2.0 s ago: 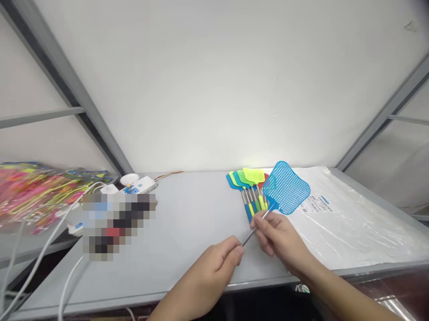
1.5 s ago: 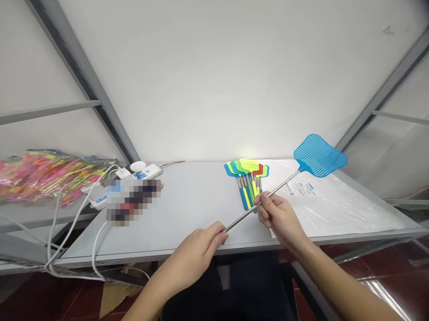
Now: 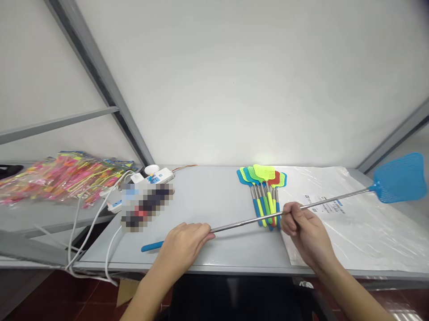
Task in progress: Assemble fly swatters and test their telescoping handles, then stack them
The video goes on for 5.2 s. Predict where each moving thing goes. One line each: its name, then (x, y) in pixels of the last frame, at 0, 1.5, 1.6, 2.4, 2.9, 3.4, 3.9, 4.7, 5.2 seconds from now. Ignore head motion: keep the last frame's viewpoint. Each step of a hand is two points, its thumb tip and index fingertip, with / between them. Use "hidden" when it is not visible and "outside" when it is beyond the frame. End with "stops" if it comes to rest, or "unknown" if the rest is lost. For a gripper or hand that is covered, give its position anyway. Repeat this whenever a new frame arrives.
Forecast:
blue telescopic fly swatter: (290, 211) (259, 188) (261, 187) (279, 189) (255, 193) (254, 192) (260, 191) (269, 188) (259, 184)
left hand: (209, 232)/(200, 242) (165, 235)/(163, 245) (161, 234)/(161, 242) (164, 206)/(167, 209) (137, 203)/(139, 215) (180, 193)/(186, 198) (202, 196)/(208, 205) (231, 212)/(230, 232) (239, 215)/(238, 224)
right hand: (301, 200)/(291, 209) (263, 183)/(258, 188) (268, 181)/(262, 186) (276, 186)/(268, 190) (320, 181)/(313, 185) (287, 185)/(279, 188) (273, 186)/(263, 189) (281, 172)/(281, 184) (265, 169)/(269, 179)

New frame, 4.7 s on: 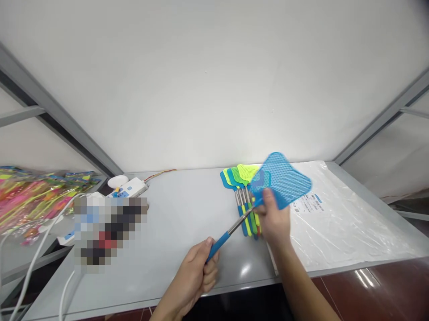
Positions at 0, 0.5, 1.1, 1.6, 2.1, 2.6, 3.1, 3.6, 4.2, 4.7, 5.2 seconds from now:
blue telescopic fly swatter: (253, 207) (242, 203) (240, 200) (233, 200) (258, 188) (247, 184) (247, 186) (248, 189) (204, 200) (186, 196) (185, 190)
bunch of colorful fly swatters: (243, 196) (243, 196) (243, 196) (243, 196) (243, 196) (243, 196) (243, 196) (247, 197) (203, 211) (189, 203) (191, 196)
left hand: (213, 237)/(213, 260) (222, 242)/(222, 249) (222, 236)/(224, 247) (216, 229)/(226, 239) (245, 222)/(243, 215) (232, 202)/(232, 194) (233, 203)/(234, 196) (237, 215)/(239, 206) (207, 238)/(208, 228) (201, 214)/(198, 190) (205, 206)/(201, 180)
right hand: (266, 190)/(266, 202) (249, 186)/(253, 195) (244, 186)/(247, 195) (234, 190)/(230, 198) (254, 198)/(253, 188) (250, 193)/(248, 186) (252, 192)/(252, 187) (249, 198)/(258, 199) (207, 219)/(217, 203) (198, 204)/(197, 194) (200, 198)/(200, 188)

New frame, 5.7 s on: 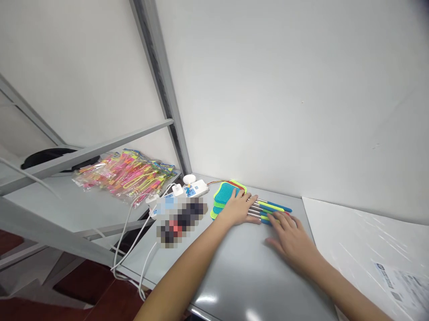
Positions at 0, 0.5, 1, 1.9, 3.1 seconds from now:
left hand: (263, 222)/(260, 196) (279, 276)/(274, 240) (270, 269)/(260, 239) (268, 273)/(259, 242) (263, 270)/(259, 244)
right hand: (267, 238)/(267, 217) (312, 270)/(310, 244) (277, 273)/(281, 246) (274, 275)/(278, 248) (263, 208)/(261, 207)

